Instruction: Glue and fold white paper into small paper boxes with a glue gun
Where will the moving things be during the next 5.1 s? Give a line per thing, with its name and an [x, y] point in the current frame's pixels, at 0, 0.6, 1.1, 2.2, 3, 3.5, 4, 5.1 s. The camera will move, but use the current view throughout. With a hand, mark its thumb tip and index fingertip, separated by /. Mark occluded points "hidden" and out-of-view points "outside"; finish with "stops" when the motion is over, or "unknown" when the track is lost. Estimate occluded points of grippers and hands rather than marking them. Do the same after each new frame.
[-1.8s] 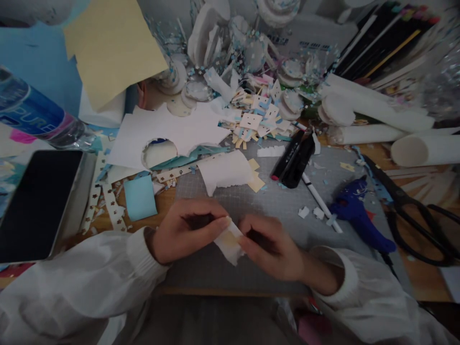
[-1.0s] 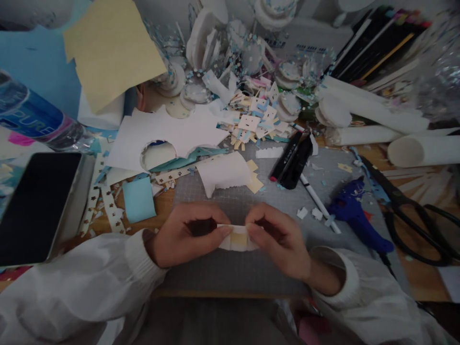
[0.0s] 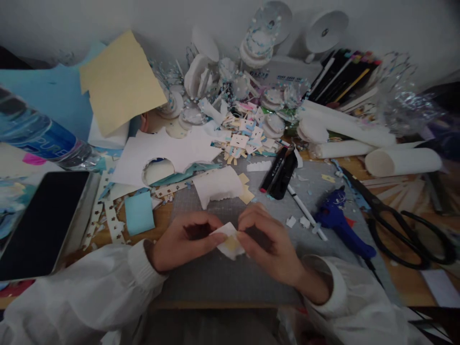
small white paper with yellow patch: [230, 241] [220, 254] [217, 301] [216, 249] [219, 240] [223, 240] stops
blue hot glue gun: [336, 215] [336, 215] [336, 215] [336, 215] [315, 231] [296, 245] [294, 228] [288, 247]
left hand: [226, 234]/[224, 238] [227, 287]/[227, 260] outside/[186, 335] [201, 253]/[209, 230] [212, 281]/[220, 258] stops
right hand: [238, 234]/[241, 239] [237, 263]/[240, 268] outside [356, 247]/[363, 235] unknown

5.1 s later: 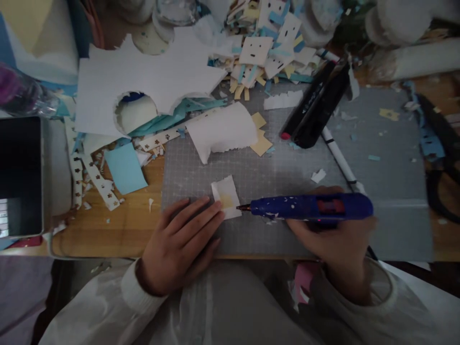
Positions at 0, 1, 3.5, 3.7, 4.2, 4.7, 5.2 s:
small white paper with yellow patch: [226, 198] [227, 198] [226, 202] [233, 199] [229, 179] [230, 179] [227, 169]
blue hot glue gun: [316, 208] [312, 218] [438, 170] stops
left hand: [213, 236]/[226, 216] [212, 236]/[224, 217] [218, 196]/[218, 193] [221, 191]/[217, 190] [214, 175]/[209, 151] [216, 172]/[221, 153] [227, 191]/[232, 192]

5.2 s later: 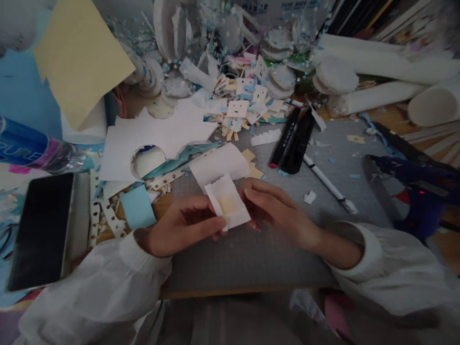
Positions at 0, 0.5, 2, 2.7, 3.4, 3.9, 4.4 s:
right hand: [244, 191]/[245, 210] [241, 214]/[241, 227] [241, 214]/[249, 225] [239, 210]/[250, 221] [234, 221]/[239, 225] [235, 219]/[249, 228] [237, 217]/[245, 222]

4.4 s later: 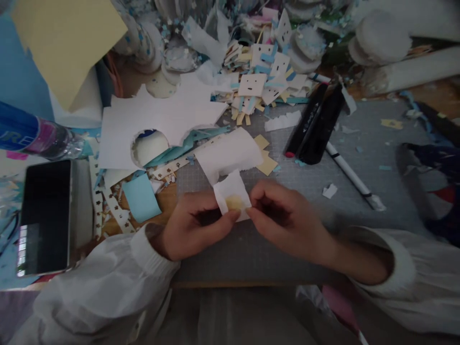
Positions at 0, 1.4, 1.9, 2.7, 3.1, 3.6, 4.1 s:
small white paper with yellow patch: [233, 197] [227, 195] [227, 199] [232, 202] [231, 192] [227, 192] [235, 218]
left hand: [238, 217]/[244, 221] [240, 214]/[246, 223] [245, 220]/[252, 234] [242, 217]/[248, 240] [234, 205]/[236, 228] [239, 220]/[240, 223] [240, 244]/[227, 243]
right hand: [249, 211]/[259, 218] [247, 222]/[250, 220] [250, 218]/[257, 216] [259, 239]/[246, 241] [251, 230]/[239, 228] [256, 229]/[243, 226] [261, 236]/[259, 199]

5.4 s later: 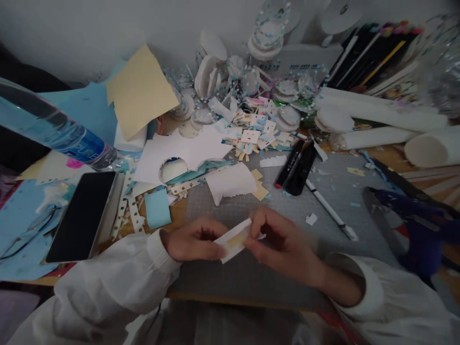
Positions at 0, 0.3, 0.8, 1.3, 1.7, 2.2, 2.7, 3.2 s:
small white paper with yellow patch: [235, 240] [237, 242] [238, 248] [243, 225] [243, 217] [241, 232] [241, 233] [245, 231]
left hand: [232, 258]/[218, 261] [235, 259]/[219, 266] [234, 265]/[219, 270] [236, 246]/[232, 248] [235, 226]/[232, 206] [231, 222]/[237, 208] [230, 224]/[236, 211] [235, 248]/[232, 228]
right hand: [244, 238]/[259, 239] [244, 235]/[262, 231] [242, 238]/[244, 228] [248, 210]/[252, 232] [248, 208]/[252, 230] [239, 222]/[239, 243] [238, 223]/[247, 245] [245, 223]/[250, 235]

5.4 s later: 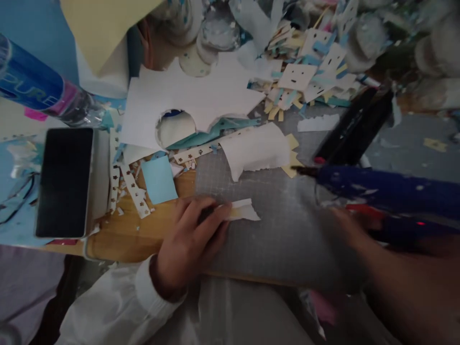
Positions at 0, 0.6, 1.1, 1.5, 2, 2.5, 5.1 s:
blue hot glue gun: hidden [331, 224] [324, 222] [321, 223] [315, 217] [303, 210] [312, 241]

